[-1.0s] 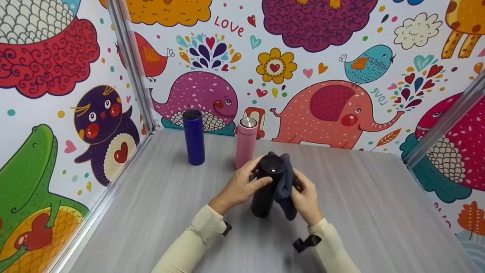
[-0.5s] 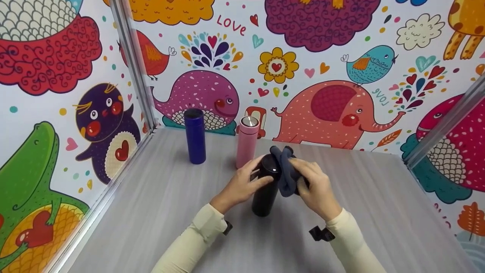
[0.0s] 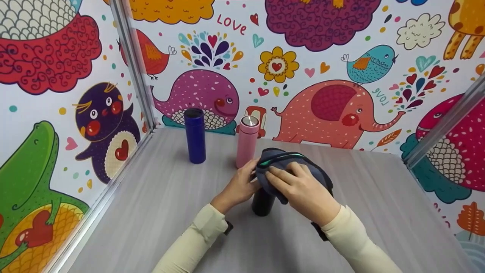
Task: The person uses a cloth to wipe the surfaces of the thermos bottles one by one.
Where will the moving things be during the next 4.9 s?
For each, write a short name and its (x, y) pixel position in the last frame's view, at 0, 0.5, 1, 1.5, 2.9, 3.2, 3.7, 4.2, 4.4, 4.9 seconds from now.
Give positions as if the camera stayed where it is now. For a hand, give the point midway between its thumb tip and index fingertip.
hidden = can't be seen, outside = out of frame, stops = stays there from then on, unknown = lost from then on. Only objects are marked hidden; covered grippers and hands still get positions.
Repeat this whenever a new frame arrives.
black thermos bottle: (264, 194) (265, 194) (266, 188) (265, 195) (263, 182) (255, 172) (246, 165) (246, 164) (247, 163) (243, 158)
dark blue-gray cloth: (286, 167) (281, 158) (291, 167) (286, 164) (298, 174) (308, 171) (309, 172) (302, 170) (298, 170) (293, 184)
left hand: (268, 170) (269, 170) (269, 169) (268, 171) (255, 166) (231, 161) (210, 163) (209, 163) (209, 162) (205, 159)
right hand: (272, 185) (267, 175) (285, 176) (271, 185) (307, 173) (320, 171) (319, 174) (309, 172) (305, 172) (298, 184)

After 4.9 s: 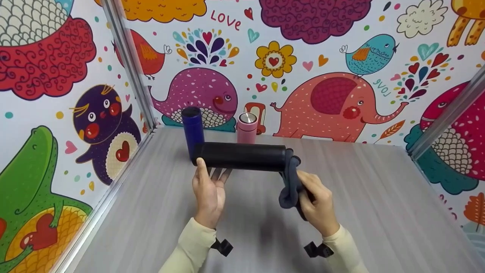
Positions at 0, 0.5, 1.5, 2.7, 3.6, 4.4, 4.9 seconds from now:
black thermos bottle: (241, 156) (243, 156) (239, 155) (248, 143) (298, 135) (300, 145) (301, 145)
dark blue-gray cloth: (291, 180) (294, 168) (288, 174) (299, 190) (298, 200) (303, 200) (316, 191)
left hand: (203, 158) (205, 159) (203, 159) (211, 140) (300, 118) (303, 128) (287, 132)
right hand: (297, 181) (302, 169) (299, 178) (308, 189) (308, 201) (313, 201) (324, 192)

